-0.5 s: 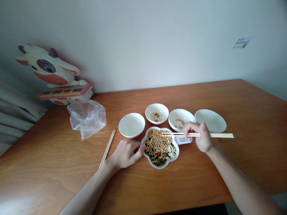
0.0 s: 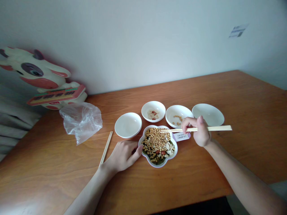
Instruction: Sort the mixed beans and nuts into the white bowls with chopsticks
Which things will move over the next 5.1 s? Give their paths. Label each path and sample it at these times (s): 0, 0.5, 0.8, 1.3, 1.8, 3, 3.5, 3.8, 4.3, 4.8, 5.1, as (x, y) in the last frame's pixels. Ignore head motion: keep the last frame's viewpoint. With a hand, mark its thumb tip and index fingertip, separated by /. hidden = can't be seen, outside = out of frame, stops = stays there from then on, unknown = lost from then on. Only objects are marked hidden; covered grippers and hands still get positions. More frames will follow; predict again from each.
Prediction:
pair of wooden chopsticks: (196, 130) (195, 130) (195, 130) (197, 128) (200, 127) (205, 124) (220, 120) (211, 121) (204, 132) (198, 133) (194, 129)
right hand: (201, 117)/(185, 134) (199, 117)/(184, 134) (200, 117)/(185, 134) (204, 114)/(187, 132) (207, 113)/(189, 132) (218, 107)/(196, 127) (247, 106)/(209, 119) (229, 103)/(203, 122) (206, 120)/(191, 135) (198, 122)/(187, 138) (202, 115)/(188, 134)

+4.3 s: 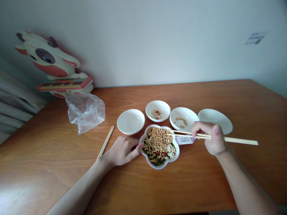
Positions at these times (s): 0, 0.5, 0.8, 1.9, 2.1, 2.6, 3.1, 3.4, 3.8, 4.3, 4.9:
pair of wooden chopsticks: (212, 137) (204, 137) (201, 134) (195, 144) (199, 143) (199, 139) (202, 136) (204, 135) (199, 140) stops
right hand: (216, 125)/(196, 139) (206, 126)/(191, 142) (211, 119)/(193, 137) (201, 133)/(183, 148) (209, 127)/(189, 148) (202, 121)/(191, 147) (208, 117)/(195, 143) (216, 114)/(198, 140) (203, 121)/(192, 147) (198, 122)/(190, 147) (199, 124)/(190, 149)

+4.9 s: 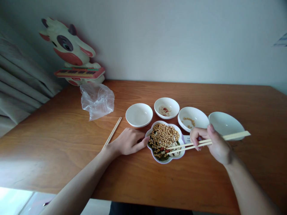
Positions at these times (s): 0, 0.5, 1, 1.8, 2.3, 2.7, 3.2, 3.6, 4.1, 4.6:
pair of wooden chopsticks: (208, 142) (209, 140) (230, 136) (216, 131) (208, 141) (203, 145) (201, 147) (210, 143) (221, 134) (215, 135)
red peanut: (168, 151) (169, 149) (178, 116) (160, 111) stops
right hand: (212, 125)/(198, 149) (214, 121)/(200, 145) (270, 126)/(218, 133) (238, 116)/(204, 130) (215, 125)/(194, 146) (210, 133)/(189, 150) (204, 134)/(188, 152) (229, 128)/(198, 146) (247, 124)/(209, 130) (233, 123)/(203, 133)

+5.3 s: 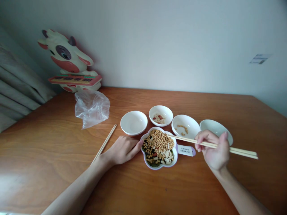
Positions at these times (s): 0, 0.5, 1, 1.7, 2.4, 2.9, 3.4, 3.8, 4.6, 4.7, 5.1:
pair of wooden chopsticks: (209, 145) (203, 150) (202, 150) (202, 150) (202, 151) (204, 152) (228, 149) (231, 147) (207, 139) (206, 143) (210, 153)
right hand: (227, 132)/(199, 145) (219, 137)/(193, 149) (215, 138)/(191, 151) (214, 139)/(191, 151) (215, 140)/(191, 151) (217, 141)/(193, 153) (258, 141)/(218, 146) (282, 148)/(221, 143) (211, 130)/(202, 140) (208, 132)/(197, 142) (213, 141)/(193, 156)

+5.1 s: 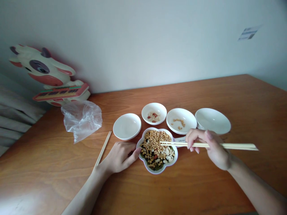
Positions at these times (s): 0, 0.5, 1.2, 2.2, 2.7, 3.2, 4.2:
pair of wooden chopsticks: (207, 145) (198, 150) (196, 146) (196, 148) (198, 148) stops
right hand: (208, 132)/(191, 150) (189, 141)/(185, 152) (189, 136)/(182, 149) (194, 138)/(184, 151) (200, 137)/(185, 151) (200, 135)/(186, 151) (204, 137)/(186, 151)

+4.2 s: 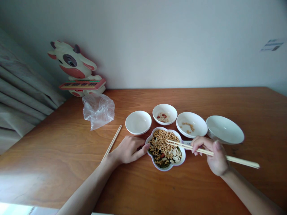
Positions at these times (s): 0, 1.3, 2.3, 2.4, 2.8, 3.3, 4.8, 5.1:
pair of wooden chopsticks: (209, 153) (232, 150) (202, 155) (201, 155) (202, 155) (200, 156) (212, 156) (212, 146)
right hand: (217, 142)/(195, 154) (245, 136)/(215, 147) (199, 146)/(189, 154) (197, 146)/(187, 155) (197, 145)/(187, 155) (196, 146)/(186, 155) (215, 144)/(195, 154) (213, 136)/(198, 144)

